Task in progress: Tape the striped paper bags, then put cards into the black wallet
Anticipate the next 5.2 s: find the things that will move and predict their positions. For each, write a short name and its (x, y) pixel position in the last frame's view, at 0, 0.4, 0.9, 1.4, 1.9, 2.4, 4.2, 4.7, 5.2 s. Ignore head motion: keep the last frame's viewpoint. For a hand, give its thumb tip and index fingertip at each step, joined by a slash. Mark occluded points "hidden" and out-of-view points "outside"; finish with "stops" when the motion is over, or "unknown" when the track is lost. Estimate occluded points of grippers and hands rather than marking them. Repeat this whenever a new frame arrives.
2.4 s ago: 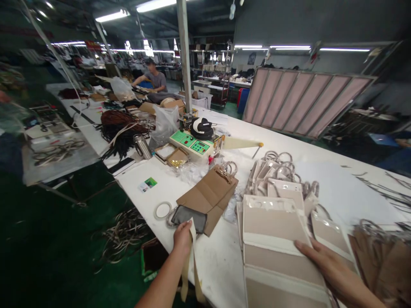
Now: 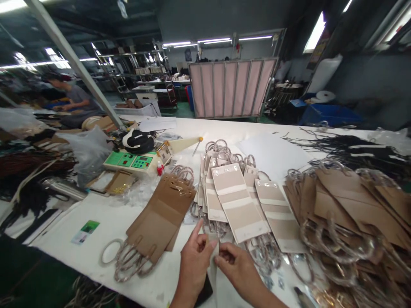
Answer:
tape strip with tan backing: (213, 269) (224, 272) (201, 226) (236, 217) (235, 219) (236, 217) hidden hidden (235, 229)
left hand: (216, 240)/(205, 221) (233, 232)/(235, 231) (237, 222)/(240, 224) (235, 218)/(236, 220) (231, 225)/(235, 221) (232, 221)/(233, 211) unknown
right hand: (218, 254)/(217, 254) (237, 229)/(235, 228) unknown

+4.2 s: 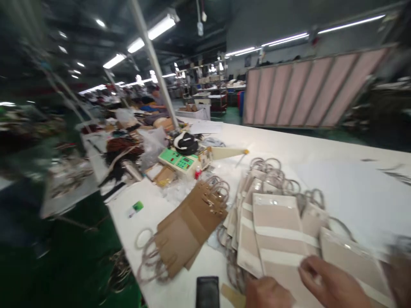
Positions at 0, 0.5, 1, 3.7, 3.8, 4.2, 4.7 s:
tape strip with tan backing: hidden hidden (277, 294) hidden outside outside outside

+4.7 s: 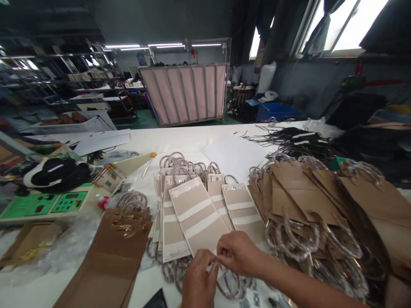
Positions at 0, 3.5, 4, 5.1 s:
tape strip with tan backing: (214, 264) outside outside (241, 256)
left hand: (216, 261)/(218, 266) outside outside (236, 241)/(240, 248)
right hand: (221, 255)/(220, 256) outside outside (241, 221)/(241, 224)

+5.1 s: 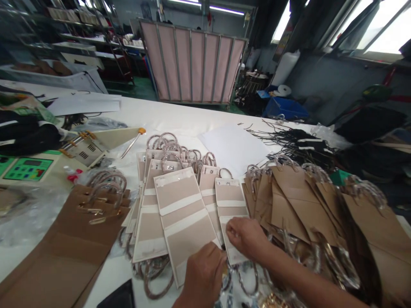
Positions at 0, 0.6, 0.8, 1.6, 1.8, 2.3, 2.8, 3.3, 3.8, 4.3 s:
tape strip with tan backing: (225, 278) hidden hidden (219, 251) (225, 259) (213, 268) (229, 258) (216, 250) (214, 246) (223, 255)
right hand: (232, 231)/(230, 235) (227, 182)/(228, 184) (227, 181)/(229, 181) (233, 177)/(233, 181) (227, 196)/(226, 199) (225, 265)/(221, 269) (226, 204)/(226, 208) (219, 180)/(220, 183) (221, 180)/(220, 180) (215, 216)/(213, 215)

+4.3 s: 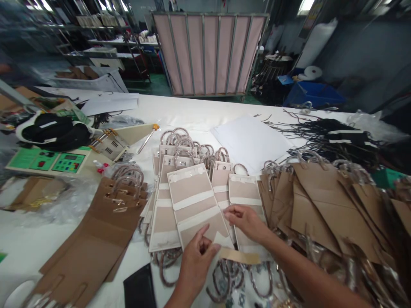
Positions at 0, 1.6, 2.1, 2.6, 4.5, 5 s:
tape strip with tan backing: (235, 255) hidden hidden (225, 231) hidden hidden
right hand: (227, 214)/(224, 213) (230, 166)/(231, 166) (232, 163)/(231, 162) (234, 169)/(235, 162) (224, 165)/(225, 167) (226, 162)/(228, 166)

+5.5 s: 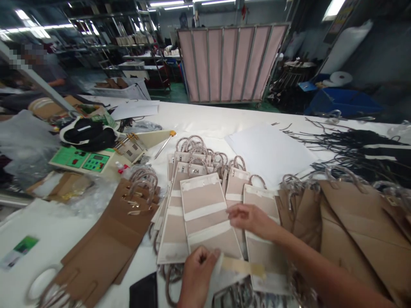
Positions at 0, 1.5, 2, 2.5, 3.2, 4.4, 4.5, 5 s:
tape strip with tan backing: (238, 266) (245, 264) hidden hidden outside hidden hidden hidden
left hand: (218, 249)/(209, 269) (228, 257)/(232, 260) unknown
right hand: (232, 222)/(228, 214) (236, 213)/(237, 218) (231, 169)/(232, 171) (238, 171)/(238, 173) outside unknown

